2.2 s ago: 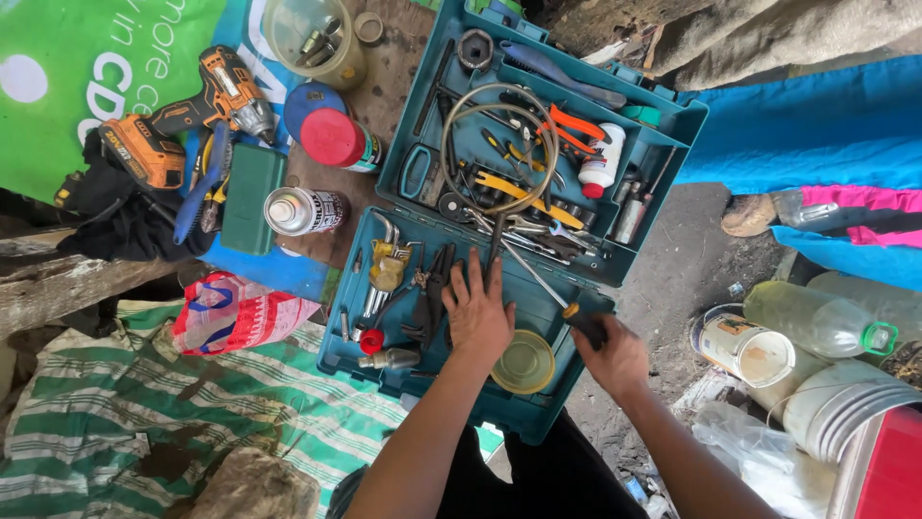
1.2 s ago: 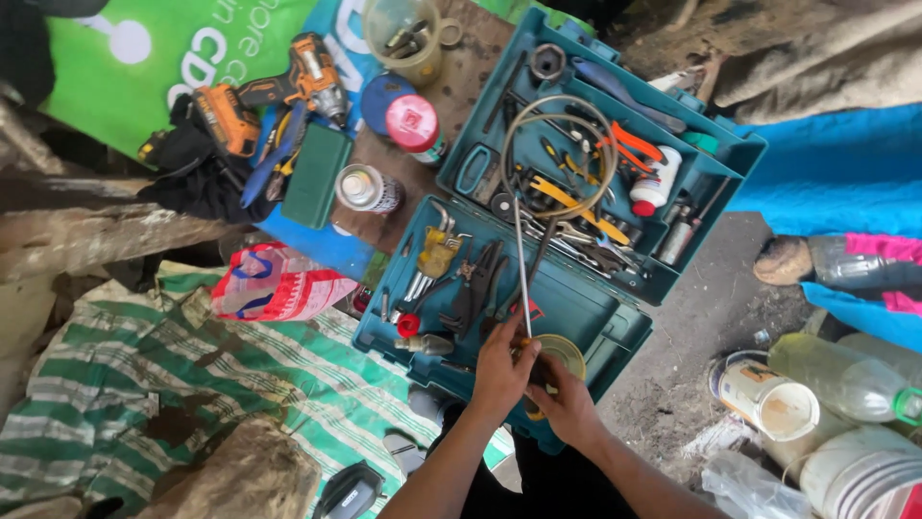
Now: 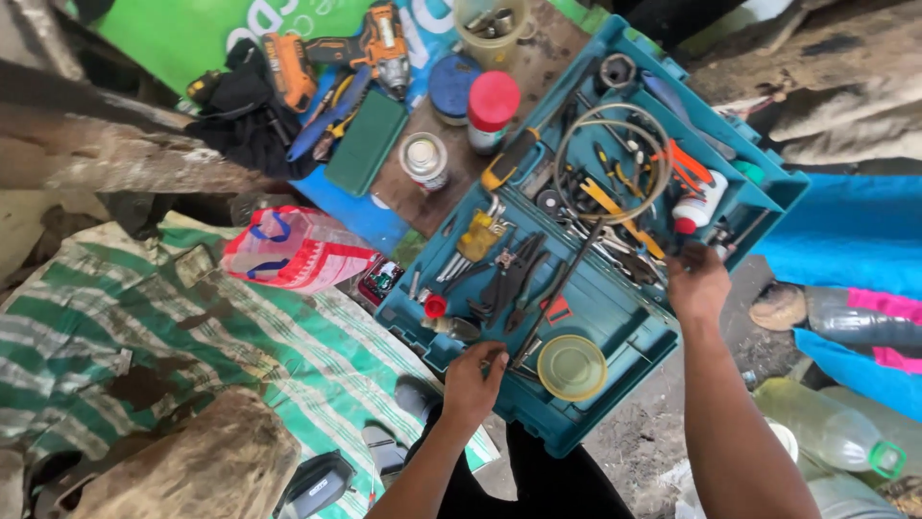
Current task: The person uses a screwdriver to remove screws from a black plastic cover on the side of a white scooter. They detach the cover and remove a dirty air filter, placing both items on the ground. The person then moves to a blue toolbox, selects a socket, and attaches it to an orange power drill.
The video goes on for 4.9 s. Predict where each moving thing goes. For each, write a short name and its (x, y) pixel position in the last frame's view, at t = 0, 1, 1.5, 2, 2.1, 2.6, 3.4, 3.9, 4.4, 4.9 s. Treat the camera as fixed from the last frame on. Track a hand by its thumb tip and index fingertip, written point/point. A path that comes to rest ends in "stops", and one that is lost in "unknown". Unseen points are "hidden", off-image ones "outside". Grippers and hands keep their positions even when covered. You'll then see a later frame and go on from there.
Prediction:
small yellow and black screwdriver: (612, 169) (612, 169) (612, 169) (652, 180) (661, 182) (717, 198) (641, 309) hidden hidden hidden
left hand: (505, 354)/(504, 344) (560, 376)/(559, 370) (566, 369)/(566, 366) (569, 386)/(571, 382) (567, 381)/(568, 377) (579, 316)/(571, 292) (594, 293)/(576, 268) (594, 377)/(587, 359) (578, 375)/(574, 370) (583, 384)/(570, 395)
right hand: (670, 255)/(685, 247) (615, 265)/(629, 233) (635, 196)/(629, 183) (608, 167)/(598, 166) (617, 165)/(605, 168) (737, 195)/(754, 205) (660, 318)/(647, 306) (681, 211)/(685, 204) (671, 253)/(663, 268) (631, 231)/(644, 236)

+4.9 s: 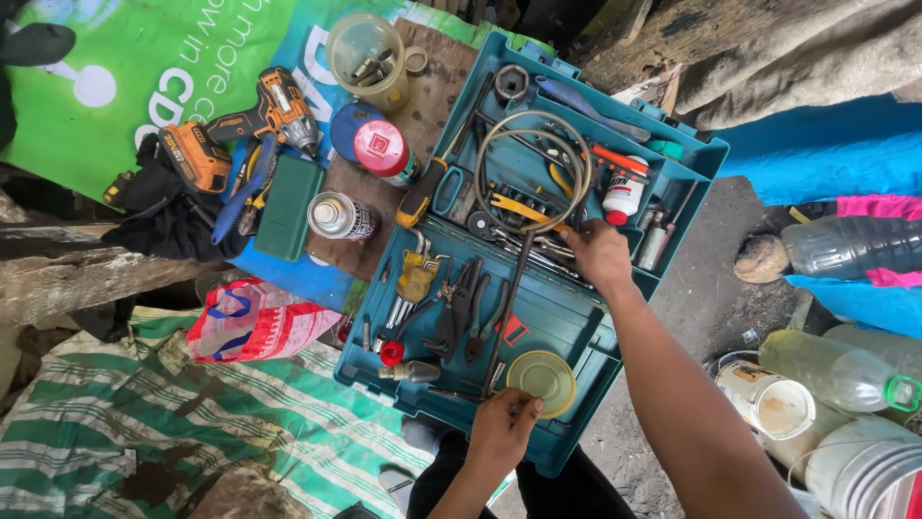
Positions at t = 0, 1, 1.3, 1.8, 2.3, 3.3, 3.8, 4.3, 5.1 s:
translucent plastic cup of sockets: (369, 59) (369, 59) (369, 59) (369, 59) (369, 59) (369, 59) (365, 54) (423, 71) (564, 351)
left hand: (541, 399)/(535, 411) (542, 412)/(544, 395) (475, 371)/(513, 350) (534, 398)/(537, 346) (502, 434)/(550, 406) (395, 327)/(355, 314) unknown
right hand: (562, 230)/(579, 231) (611, 258)/(612, 263) (485, 423)/(484, 371) (568, 385)/(498, 373) (543, 384)/(543, 350) (555, 339)/(556, 330) (362, 68)/(402, 87) (450, 95)/(446, 84) (596, 366)/(592, 353)

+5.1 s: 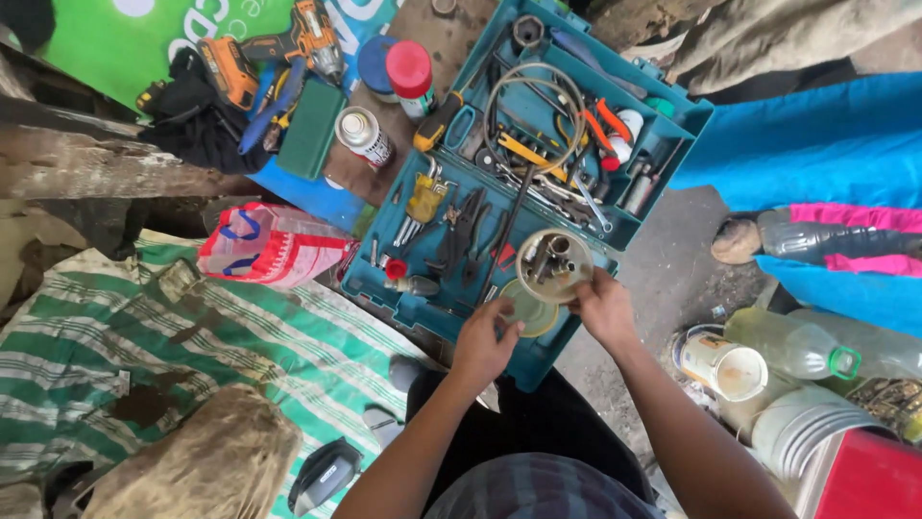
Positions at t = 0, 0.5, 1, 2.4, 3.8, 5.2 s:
small metal socket bit: hidden hidden (554, 260) (545, 322) (550, 351) (544, 345)
left hand: (520, 323)/(512, 302) (514, 313)/(503, 294) (498, 322)/(497, 313) (536, 322)/(529, 294) (527, 348)/(541, 336) (532, 327)/(539, 340)
right hand: (580, 283)/(578, 276) (574, 286)/(564, 269) (554, 265)/(549, 252) (569, 345)/(554, 329) (554, 357)/(564, 355) (554, 359)/(542, 349)

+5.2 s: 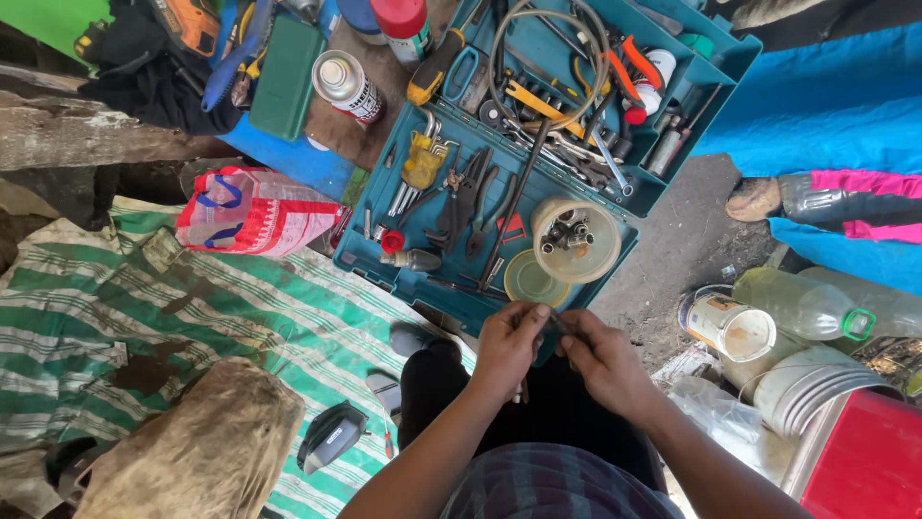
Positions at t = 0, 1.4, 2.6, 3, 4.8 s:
translucent plastic cup of sockets: (576, 239) (573, 227) outside stops
orange cordless power drill: (192, 22) (192, 22) (192, 22) (192, 22) outside
left hand: (544, 304)/(552, 316) (537, 309)/(540, 300) (492, 310)/(489, 302) (496, 310)/(501, 311) (287, 326)/(292, 316)
right hand: (569, 338)/(554, 327) (602, 250)/(597, 254) outside/(573, 28) (543, 234)/(534, 231) outside

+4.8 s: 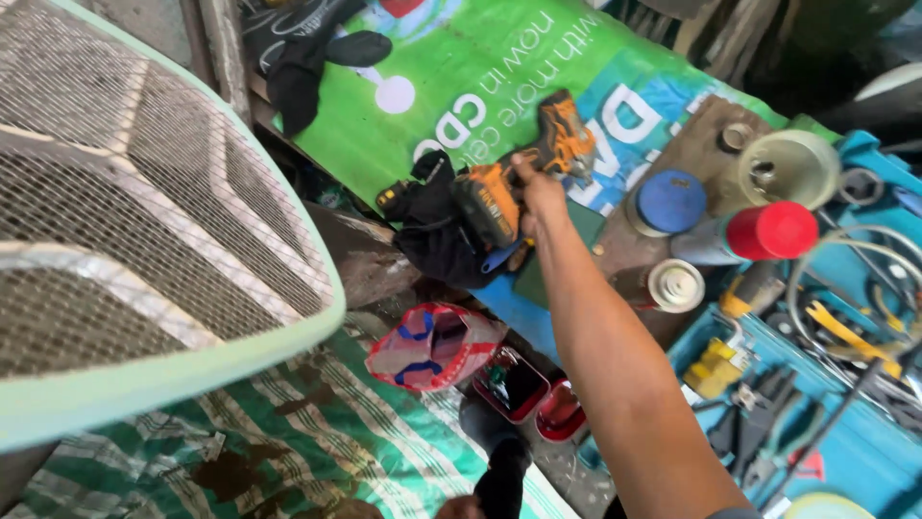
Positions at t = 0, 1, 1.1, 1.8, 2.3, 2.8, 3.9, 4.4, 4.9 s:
orange cordless power drill: (524, 166) outside outside outside outside outside outside outside outside
black socket set with ratchet: (857, 345) (857, 345) (857, 345) (857, 345) (857, 345) (857, 345) (868, 345) outside outside
left hand: (455, 508)/(457, 492) outside outside outside outside outside outside outside outside
right hand: (502, 145)/(518, 167) outside outside (902, 378)/(900, 372) (890, 381)/(921, 363) (886, 368)/(876, 355) (895, 386)/(867, 350) outside outside

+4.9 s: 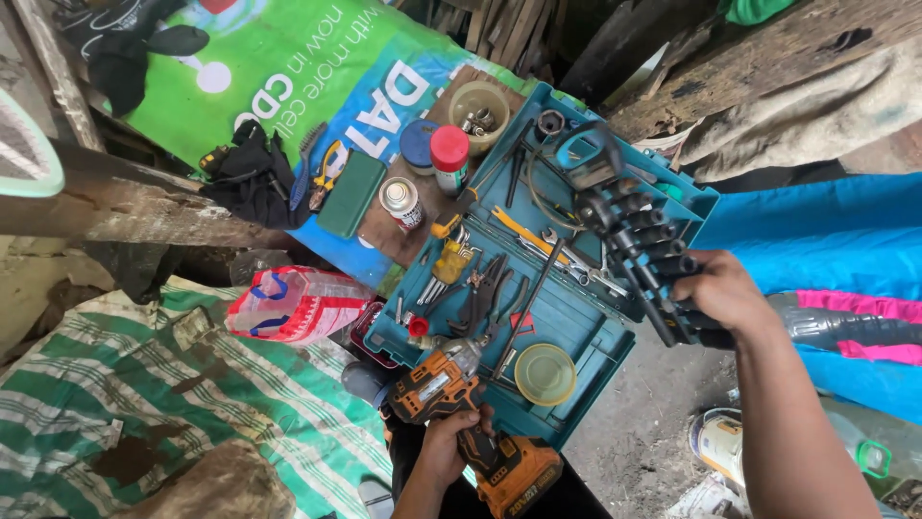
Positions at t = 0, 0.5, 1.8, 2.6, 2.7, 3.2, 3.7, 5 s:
orange cordless power drill: (468, 428) (438, 477) (438, 477) (446, 453) (443, 455) (444, 480) outside outside
black socket set with ratchet: (634, 242) (589, 346) (452, 444) (476, 397) (466, 395) (470, 406) outside outside
left hand: (476, 412)/(484, 388) (436, 461)/(449, 454) (422, 469)/(441, 453) (434, 439)/(453, 425) (428, 440)/(446, 423) (427, 467)/(440, 437) outside outside
right hand: (681, 297)/(671, 287) (633, 388)/(612, 367) (483, 454)/(513, 454) (482, 395)/(486, 374) (476, 405)/(490, 376) (483, 427)/(482, 413) outside outside

